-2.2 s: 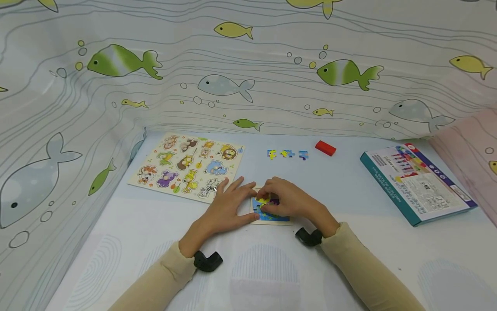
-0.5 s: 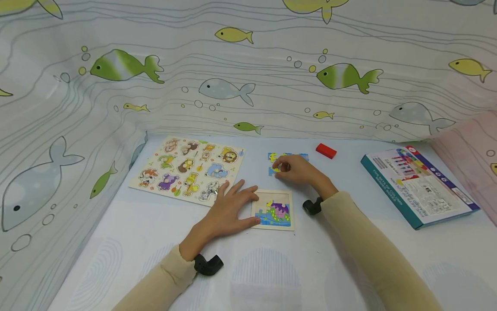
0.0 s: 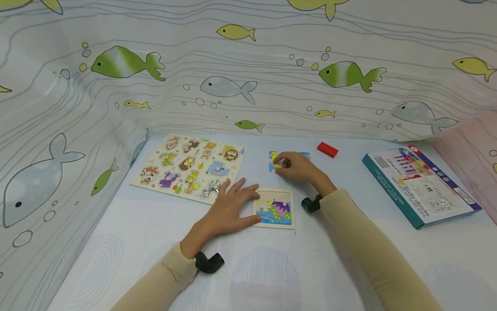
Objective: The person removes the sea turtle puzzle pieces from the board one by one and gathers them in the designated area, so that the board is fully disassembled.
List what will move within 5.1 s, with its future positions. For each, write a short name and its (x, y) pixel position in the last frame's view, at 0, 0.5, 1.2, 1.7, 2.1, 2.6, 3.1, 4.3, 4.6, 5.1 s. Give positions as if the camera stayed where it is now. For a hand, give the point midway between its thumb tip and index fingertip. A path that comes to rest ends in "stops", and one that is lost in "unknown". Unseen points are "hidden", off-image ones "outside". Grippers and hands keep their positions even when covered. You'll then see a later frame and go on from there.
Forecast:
right hand: (271, 168) (272, 165) (273, 199) (268, 207) (270, 206) (270, 207) (271, 206) (271, 204) stops

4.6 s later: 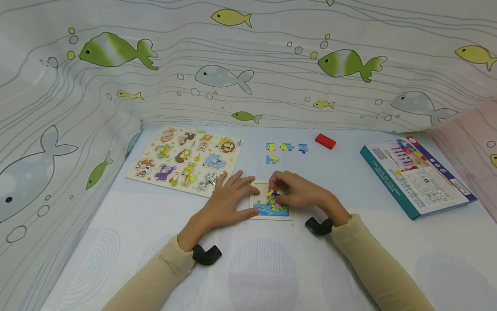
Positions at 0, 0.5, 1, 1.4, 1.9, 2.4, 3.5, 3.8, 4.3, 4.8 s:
green, yellow and purple puzzle piece: (273, 197) (271, 196) (289, 173) (295, 170) (294, 170) (292, 169) (288, 161) stops
right hand: (268, 196) (267, 194) (284, 170) (291, 169) (290, 174) (288, 171) (285, 162) (285, 168) (278, 198) (277, 202)

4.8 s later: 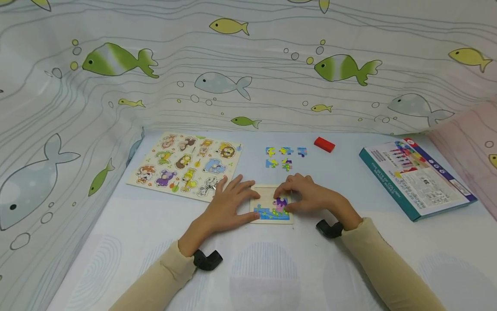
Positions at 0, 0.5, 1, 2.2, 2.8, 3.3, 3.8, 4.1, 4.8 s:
purple and blue puzzle piece: (280, 202) (280, 202) (280, 202) (286, 185) (300, 176) (303, 174) (303, 172) (304, 170) (303, 165)
right hand: (276, 205) (276, 205) (275, 205) (282, 189) (296, 179) (299, 176) (300, 174) (301, 171) (299, 166)

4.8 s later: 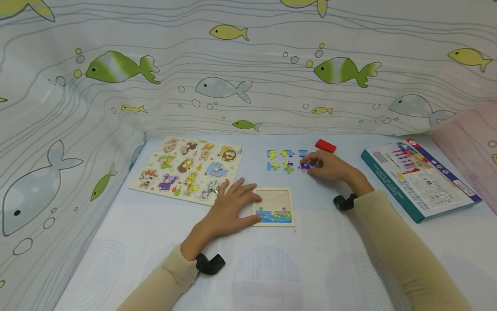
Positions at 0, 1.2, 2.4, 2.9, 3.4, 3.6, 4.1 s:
right hand: (300, 168) (302, 168) (303, 168) (284, 183) (262, 211) (259, 216) (260, 215)

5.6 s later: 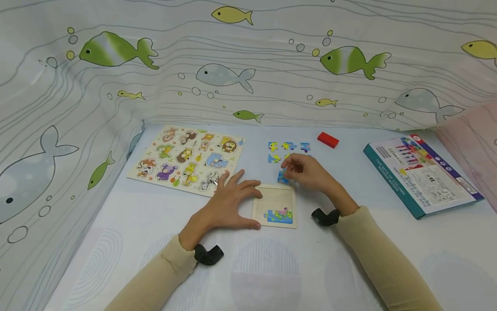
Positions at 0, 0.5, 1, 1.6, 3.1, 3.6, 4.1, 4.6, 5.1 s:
blue corner puzzle piece: (283, 177) (283, 179) (281, 178) (274, 173) stops
blue and green puzzle piece: (273, 217) (273, 217) (273, 217) (273, 217) (273, 217) (273, 217) (273, 214) (273, 214) (274, 203)
right hand: (279, 173) (278, 180) (275, 178) (269, 175) (272, 206) (270, 214) (271, 213) (270, 215) (271, 204)

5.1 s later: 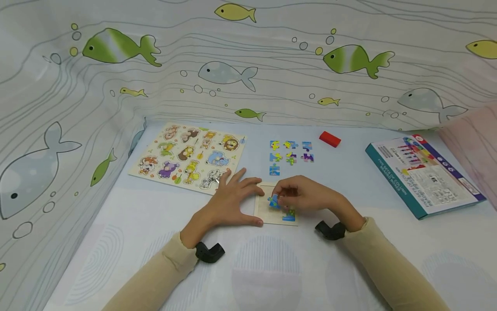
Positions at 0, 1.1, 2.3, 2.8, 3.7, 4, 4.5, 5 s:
blue and green puzzle piece: (276, 202) (298, 176) (291, 172) stops
right hand: (272, 203) (296, 179) (289, 175) (285, 191) (282, 220) (282, 220) (283, 220) (283, 216)

